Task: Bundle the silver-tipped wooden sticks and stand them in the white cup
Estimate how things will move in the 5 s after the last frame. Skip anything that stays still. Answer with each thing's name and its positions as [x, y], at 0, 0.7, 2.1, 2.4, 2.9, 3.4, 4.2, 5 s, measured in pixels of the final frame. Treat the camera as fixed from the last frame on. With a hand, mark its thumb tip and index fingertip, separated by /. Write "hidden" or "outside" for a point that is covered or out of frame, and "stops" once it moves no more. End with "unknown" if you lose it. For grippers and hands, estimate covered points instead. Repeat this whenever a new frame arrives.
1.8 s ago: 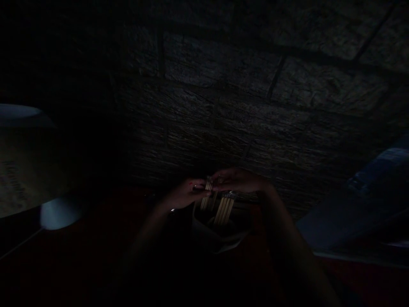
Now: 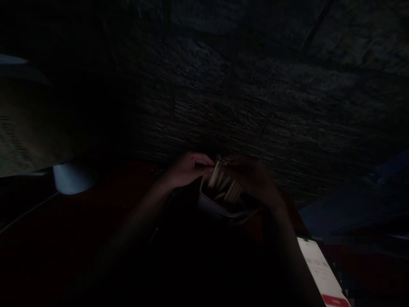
right hand: [223, 169]/[223, 163] [221, 171]/[219, 164] [223, 170]/[221, 165] [222, 168]/[221, 162] [221, 168]/[221, 161] [220, 172]/[223, 157] [229, 165]/[229, 160] [230, 166]/[231, 162]

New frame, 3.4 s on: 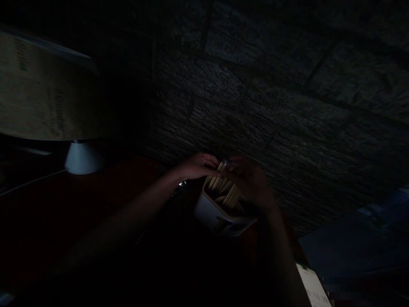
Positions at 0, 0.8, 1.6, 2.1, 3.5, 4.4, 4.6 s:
right hand: [225, 172]/[229, 161] [235, 167]/[235, 163] [236, 167]/[237, 164] [230, 170]/[230, 164] stops

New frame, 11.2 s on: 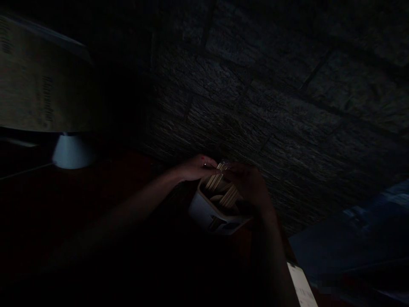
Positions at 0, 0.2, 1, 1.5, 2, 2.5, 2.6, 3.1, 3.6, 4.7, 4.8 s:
left hand: [220, 173]/[221, 174] [219, 175]/[220, 173] [218, 178]/[219, 174] [218, 179]/[219, 174] [220, 179]/[222, 170] [224, 180]/[226, 174] [225, 179]/[226, 174] [223, 177]/[226, 174] [223, 177]/[226, 173] [221, 171]/[225, 167] [220, 172]/[225, 167]
right hand: [224, 171]/[222, 169] [225, 171]/[222, 171] [224, 171]/[222, 169] [223, 172]/[221, 170] [231, 161]/[228, 160] [245, 173]/[239, 171] [244, 179]/[237, 174] [242, 189]/[234, 175] [237, 174]/[235, 166] [234, 177]/[230, 166] [234, 178]/[228, 166]

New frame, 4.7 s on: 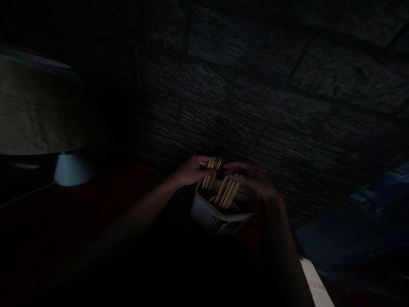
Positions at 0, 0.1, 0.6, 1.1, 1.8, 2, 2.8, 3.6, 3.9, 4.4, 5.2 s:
right hand: [230, 177]/[226, 166] [230, 178]/[224, 167] [229, 179]/[224, 173] [226, 176]/[222, 172] [219, 180]/[214, 173] [219, 179]/[215, 173] [219, 181]/[215, 173] [220, 179]/[215, 173] [221, 180]/[215, 174] stops

